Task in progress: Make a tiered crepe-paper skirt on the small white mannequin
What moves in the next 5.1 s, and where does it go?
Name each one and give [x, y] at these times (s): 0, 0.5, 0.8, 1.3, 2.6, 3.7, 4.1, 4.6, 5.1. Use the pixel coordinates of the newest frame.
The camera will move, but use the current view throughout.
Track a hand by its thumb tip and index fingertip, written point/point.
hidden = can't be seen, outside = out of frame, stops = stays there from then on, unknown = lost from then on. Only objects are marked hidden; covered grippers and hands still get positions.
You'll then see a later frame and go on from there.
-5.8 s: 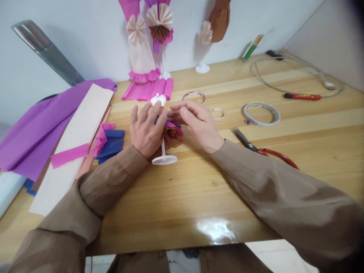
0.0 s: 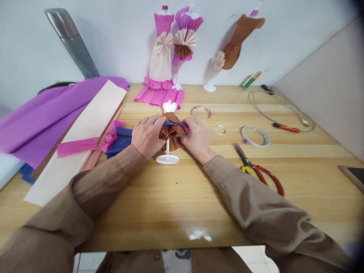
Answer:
left hand: [166, 133]/[166, 124] [161, 136]/[162, 117] [166, 135]/[173, 128] [169, 130]/[171, 129] [170, 133]/[168, 130] [169, 133]/[171, 131] [174, 142]/[172, 133] [156, 131]/[157, 129] [161, 131]/[162, 128]
right hand: [183, 129]/[180, 129] [180, 133]/[180, 123] [185, 128]/[184, 129] [183, 126]/[183, 127] [184, 124]/[181, 126] [180, 133]/[178, 125] [186, 132]/[180, 128] [174, 136]/[166, 131] [175, 137]/[172, 138]

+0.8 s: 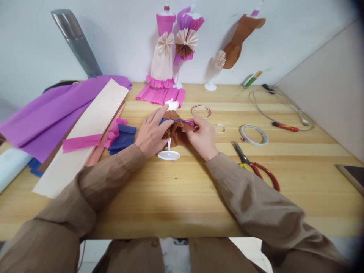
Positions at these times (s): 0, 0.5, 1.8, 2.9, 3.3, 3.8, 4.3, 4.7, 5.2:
left hand: [167, 133]/[173, 125] [170, 128]/[172, 127] [171, 131]/[168, 128] [169, 131]/[172, 129] [174, 139]/[172, 131] [157, 128]/[158, 127] [162, 129]/[162, 126] [162, 131]/[160, 133] [161, 129]/[158, 135]
right hand: [185, 126]/[184, 127] [183, 124]/[183, 125] [184, 122]/[181, 124] [180, 130]/[179, 123] [186, 130]/[180, 126] [174, 134]/[167, 129] [175, 134]/[172, 136] [176, 133]/[172, 134] [173, 133]/[170, 132]

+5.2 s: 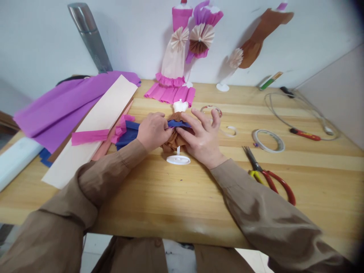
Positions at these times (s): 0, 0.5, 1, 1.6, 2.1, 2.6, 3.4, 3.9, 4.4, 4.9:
left hand: [168, 128]/[165, 134] [164, 122]/[164, 126] [160, 117]/[161, 121] [170, 117]/[169, 122] [183, 131]/[181, 132] [177, 128]/[178, 132] [179, 141]/[182, 135] [172, 130]/[175, 130] [172, 141]/[172, 131] [178, 142]/[185, 137]
right hand: [182, 132]/[178, 131] [182, 133]/[179, 136] [182, 134]/[179, 136] [184, 133]/[181, 130] [185, 131]/[180, 130] [186, 134]/[182, 133] [186, 141]/[183, 133] [191, 131]/[183, 130] [191, 127]/[185, 128] [192, 121]/[191, 123]

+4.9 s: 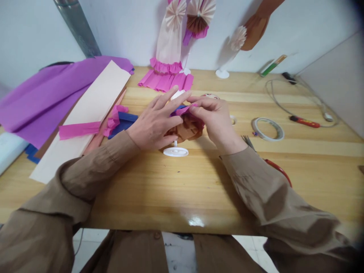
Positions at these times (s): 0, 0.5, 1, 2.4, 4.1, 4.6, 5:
left hand: [175, 133]/[182, 126] [170, 130]/[179, 127] [180, 138]/[182, 115] [182, 136]/[182, 117] [184, 128]/[183, 120] [181, 139]/[186, 117] [178, 138]/[184, 115]
right hand: [190, 109]/[188, 111] [192, 105]/[187, 107] [187, 108]/[183, 109] [193, 115]/[183, 113] [190, 117]/[185, 115] [190, 111]/[192, 114] [191, 111]/[193, 114]

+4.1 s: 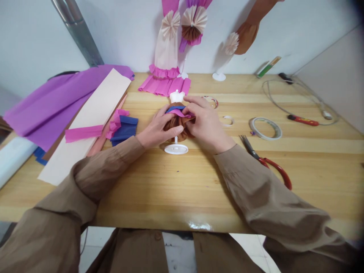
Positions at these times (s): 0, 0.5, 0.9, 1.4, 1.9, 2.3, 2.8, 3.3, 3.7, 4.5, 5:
left hand: [182, 129]/[181, 122] [180, 139]/[184, 118] [177, 139]/[182, 117] [179, 136]/[178, 115] [168, 115]/[175, 113] [166, 114]/[173, 112] [165, 112]/[171, 111] [165, 112]/[172, 110] [159, 112]/[168, 107] [162, 110]/[169, 112] [173, 121]/[176, 128]
right hand: [188, 119]/[183, 117] [187, 113]/[190, 115] [188, 113]/[190, 116] [190, 114]/[189, 115] [182, 135]/[178, 126] [177, 122]/[174, 131] [178, 120]/[175, 122] [175, 116]/[173, 122] [180, 121]/[179, 128] [180, 124]/[181, 129] [180, 116]/[174, 118]

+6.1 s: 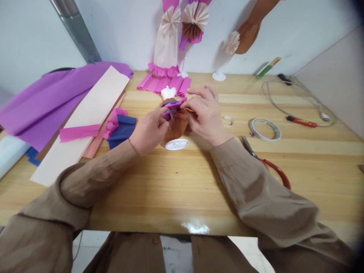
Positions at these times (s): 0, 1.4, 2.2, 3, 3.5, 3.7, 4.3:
small white mannequin with brown, pink and blue crepe-paper skirt: [174, 115] [173, 117] [173, 124] [169, 140] stops
left hand: [166, 123]/[172, 113] [172, 123]/[172, 121] [166, 123]/[173, 128] [164, 142]/[165, 148] [164, 145]/[169, 143] [167, 146]/[169, 144] [162, 139]/[165, 139]
right hand: [185, 107]/[175, 109] [190, 107]/[179, 108] [170, 149]/[171, 153] [181, 150]/[175, 157] [181, 137]/[181, 145] [183, 130]/[187, 137] [181, 128]/[189, 136]

